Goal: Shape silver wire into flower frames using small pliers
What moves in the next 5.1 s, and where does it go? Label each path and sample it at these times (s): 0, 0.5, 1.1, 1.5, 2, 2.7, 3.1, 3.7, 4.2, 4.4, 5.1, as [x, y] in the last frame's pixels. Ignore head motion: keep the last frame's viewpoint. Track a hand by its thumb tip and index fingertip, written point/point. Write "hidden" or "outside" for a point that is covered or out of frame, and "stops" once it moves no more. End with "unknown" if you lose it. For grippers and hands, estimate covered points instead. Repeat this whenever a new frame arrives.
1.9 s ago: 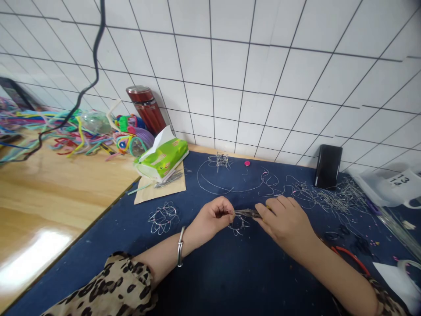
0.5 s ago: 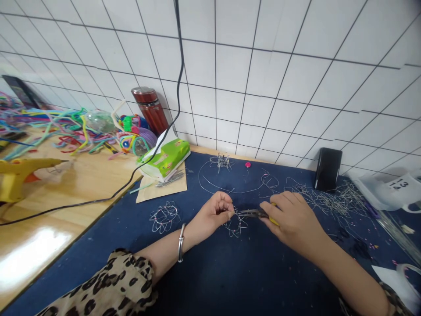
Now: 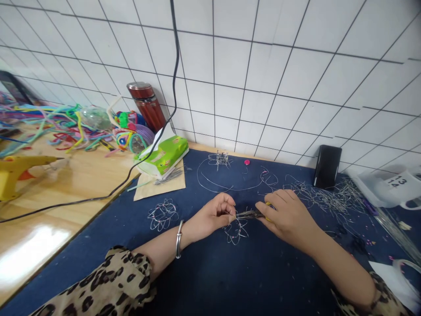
small yellow-handled pliers: [257, 213] [254, 216] [253, 215] [254, 214] [254, 215] [253, 213] [254, 212] [260, 206] [258, 203] [256, 207] [262, 203]
silver wire flower frame: [236, 230] [235, 232] [236, 229] [237, 227] [237, 227] [236, 224] [236, 223] [236, 221] [239, 218] [239, 220] [243, 234]
left hand: [235, 218]/[235, 207] [236, 220]/[235, 210] [236, 216]/[233, 208] [235, 215]/[233, 209] [235, 215]/[233, 207] [235, 212]/[232, 207] [235, 214]/[231, 207] [233, 210]/[230, 207] [234, 211]/[233, 204] [235, 212]/[234, 207] [242, 221]/[242, 211]
right hand: [263, 216]/[260, 207] [261, 218]/[258, 211] [259, 218]/[258, 211] [260, 217]/[259, 212] [259, 219]/[260, 214] [258, 217]/[259, 211] [258, 216]/[258, 212] [262, 211]/[262, 207] [258, 208]/[258, 203] [257, 210]/[258, 205] [248, 226]/[243, 222]

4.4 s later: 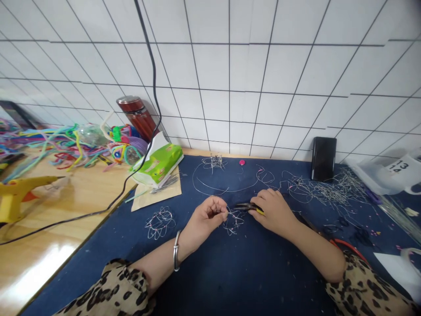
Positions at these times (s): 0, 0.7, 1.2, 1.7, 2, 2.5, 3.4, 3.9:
small yellow-handled pliers: [251, 206] [254, 202] [254, 202] [255, 203] [267, 194] [260, 206] [252, 216] [252, 214]
silver wire flower frame: [232, 221] [236, 235] [238, 234] [234, 220] [233, 216] [232, 217] [235, 227] [235, 228]
left hand: [228, 214]/[226, 208] [234, 223]/[234, 212] [234, 222]/[233, 220] [228, 212]/[227, 212] [225, 210]/[224, 210] [224, 211]/[224, 210] [228, 218]/[226, 216] [229, 218]/[228, 216]
right hand: [252, 210]/[253, 204] [241, 226]/[237, 223] [247, 223]/[240, 221] [260, 208]/[260, 207] [261, 199]/[261, 201] [257, 208]/[257, 209] [257, 217]/[257, 215] [257, 214]/[258, 215]

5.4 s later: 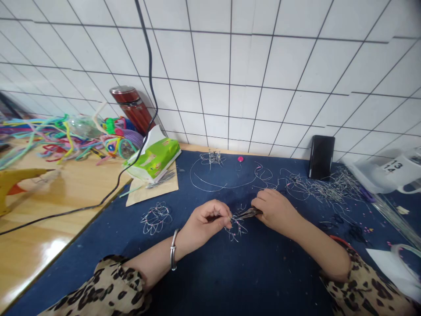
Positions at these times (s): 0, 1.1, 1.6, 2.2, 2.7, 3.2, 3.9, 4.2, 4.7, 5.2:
small yellow-handled pliers: [253, 212] [256, 218] [251, 218] [252, 218] [253, 220] stops
silver wire flower frame: [236, 228] [237, 239] [235, 243] [235, 241] [234, 244] [234, 249] stops
left hand: [230, 219]/[228, 220] [234, 229]/[234, 221] [236, 230]/[235, 223] [235, 229]/[232, 224] [235, 229]/[232, 222] [236, 233]/[233, 224] [236, 237]/[234, 228] stops

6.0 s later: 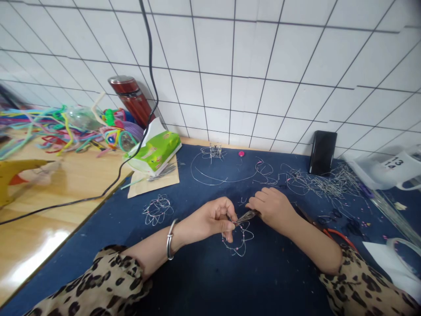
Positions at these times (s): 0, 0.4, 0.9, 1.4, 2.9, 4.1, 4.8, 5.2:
left hand: [237, 226]/[235, 218] [237, 226]/[235, 218] [236, 230]/[234, 221] [236, 234]/[235, 221] [235, 234]/[234, 219] [231, 224]/[233, 212] [238, 227]/[232, 218] [237, 228]/[232, 220]
right hand: [250, 205]/[256, 207] [250, 205]/[256, 208] [250, 205]/[256, 209] [250, 205]/[256, 209] [246, 211]/[251, 215] stops

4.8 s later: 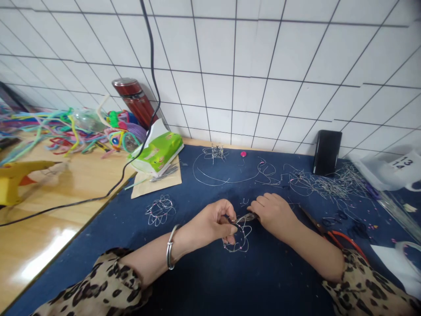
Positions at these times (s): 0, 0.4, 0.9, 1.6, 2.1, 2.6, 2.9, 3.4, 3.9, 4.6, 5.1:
left hand: [240, 229]/[234, 219] [240, 230]/[234, 222] [240, 226]/[233, 218] [234, 224]/[235, 225] [232, 223]/[231, 221] [236, 224]/[230, 218] [236, 227]/[230, 219] [236, 225]/[231, 223] stops

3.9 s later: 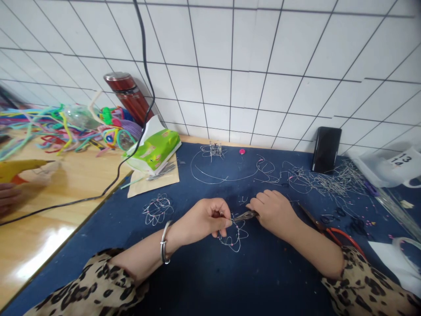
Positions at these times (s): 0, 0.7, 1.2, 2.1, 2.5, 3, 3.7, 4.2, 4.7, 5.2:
silver wire flower frame: [232, 234] [232, 232] [233, 233] [233, 243] [233, 243] [230, 243] [232, 242] [232, 243] [230, 242] [231, 233]
right hand: [251, 205]/[258, 209] [254, 204]/[258, 208] [252, 205]/[259, 210] [249, 210]/[255, 214] [249, 210]/[253, 214] [251, 208]/[257, 213] [248, 212]/[253, 216] [249, 212]/[253, 216] [253, 207]/[259, 213] [260, 207]/[260, 213]

